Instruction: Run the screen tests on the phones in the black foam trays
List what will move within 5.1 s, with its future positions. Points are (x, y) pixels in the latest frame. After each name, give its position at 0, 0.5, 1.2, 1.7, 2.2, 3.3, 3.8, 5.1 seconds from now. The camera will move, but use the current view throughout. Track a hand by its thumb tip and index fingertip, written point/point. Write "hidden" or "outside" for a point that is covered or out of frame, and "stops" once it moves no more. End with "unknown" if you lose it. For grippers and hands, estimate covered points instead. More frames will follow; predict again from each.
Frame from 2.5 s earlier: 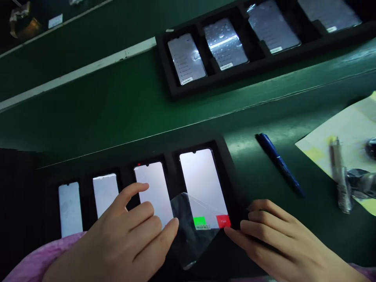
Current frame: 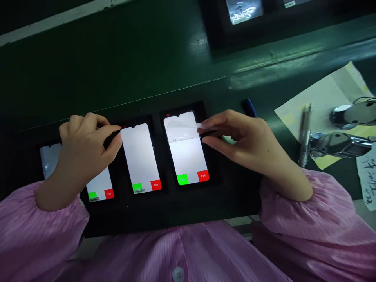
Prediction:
clear screen protector film: (182, 129) (185, 130) (194, 156) (219, 120) stops
clear screen protector film: (141, 158) (141, 158) (141, 158) (143, 189) (164, 166) (145, 201) (151, 166) (177, 150)
clear screen protector film: (100, 182) (100, 182) (100, 182) (100, 182) (100, 182) (100, 182) (100, 182) (94, 205)
left hand: (115, 135)/(118, 131) (126, 132)/(130, 129) (151, 216)/(157, 221) (81, 183)/(92, 188) (81, 145)/(87, 139) (90, 185)/(103, 193) (81, 141)/(88, 141) (27, 223)/(48, 218)
right hand: (204, 139)/(203, 130) (203, 136)/(197, 127) (202, 179)/(188, 160) (151, 207)/(150, 206) (144, 169)/(152, 177) (152, 201)/(148, 203) (139, 152)/(140, 159) unknown

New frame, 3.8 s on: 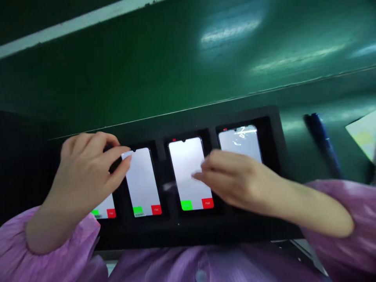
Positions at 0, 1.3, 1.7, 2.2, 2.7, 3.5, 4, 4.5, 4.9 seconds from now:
clear screen protector film: (185, 179) (214, 168) stops
clear screen protector film: (142, 182) (120, 234) (116, 211) (146, 183) (156, 125) (154, 140) (156, 155) (161, 175) (161, 175)
clear screen protector film: (106, 205) (106, 205) (106, 205) (106, 205) (106, 205) (106, 205) (106, 205) (103, 222) (103, 192)
left hand: (129, 158)/(131, 156) (76, 248)/(96, 243) (85, 202)/(94, 204) (82, 196)/(77, 186) (103, 176)/(102, 162) (108, 157)/(108, 152) (108, 227)/(112, 228) (58, 239)/(69, 240) (73, 180)/(77, 180)

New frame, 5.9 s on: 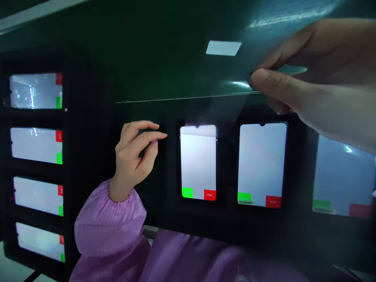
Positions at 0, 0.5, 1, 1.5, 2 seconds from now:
clear screen protector film: (213, 90) (206, 100) (197, 163) (199, 168) (199, 168)
left hand: (155, 138)/(166, 136) (170, 164)/(185, 148) (162, 215)/(173, 198) (176, 212)/(189, 200) (223, 214)/(240, 210)
right hand: (247, 76)/(248, 79) (238, 90)/(236, 92) (238, 204)/(213, 189) (350, 246)/(330, 221) outside

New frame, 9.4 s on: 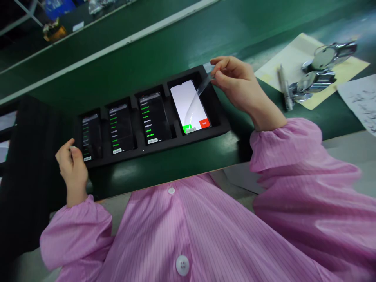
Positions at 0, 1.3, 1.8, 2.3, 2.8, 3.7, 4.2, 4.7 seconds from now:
white pen-shaped tool: (285, 87) (285, 87) (285, 87) (285, 87) (286, 87) outside (275, 79) (288, 72)
left hand: (74, 147)/(73, 140) (168, 105)/(174, 84) (173, 101)/(199, 90) (173, 100)/(196, 93) (174, 99)/(186, 96) (179, 112)/(196, 104) (140, 137)/(163, 129) (129, 157)/(145, 142)
right hand: (210, 75)/(213, 75) (208, 90)/(202, 75) (198, 108)/(199, 103) (198, 108)/(199, 100) (293, 92)/(291, 95) unknown

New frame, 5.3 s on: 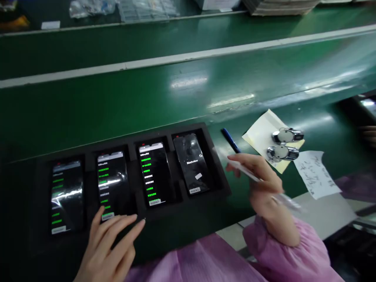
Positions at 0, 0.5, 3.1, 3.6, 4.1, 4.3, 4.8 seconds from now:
white pen-shaped tool: (263, 184) (240, 172) (240, 176) (241, 175) (254, 149) (232, 149) (232, 149)
left hand: (125, 235)/(143, 222) (129, 228)/(124, 219) unknown
right hand: (249, 175)/(221, 164) (203, 165)/(222, 174) (207, 170)/(228, 179) (207, 169)/(229, 179) (249, 144)/(246, 137) (224, 167)/(216, 153) (150, 171)/(152, 161)

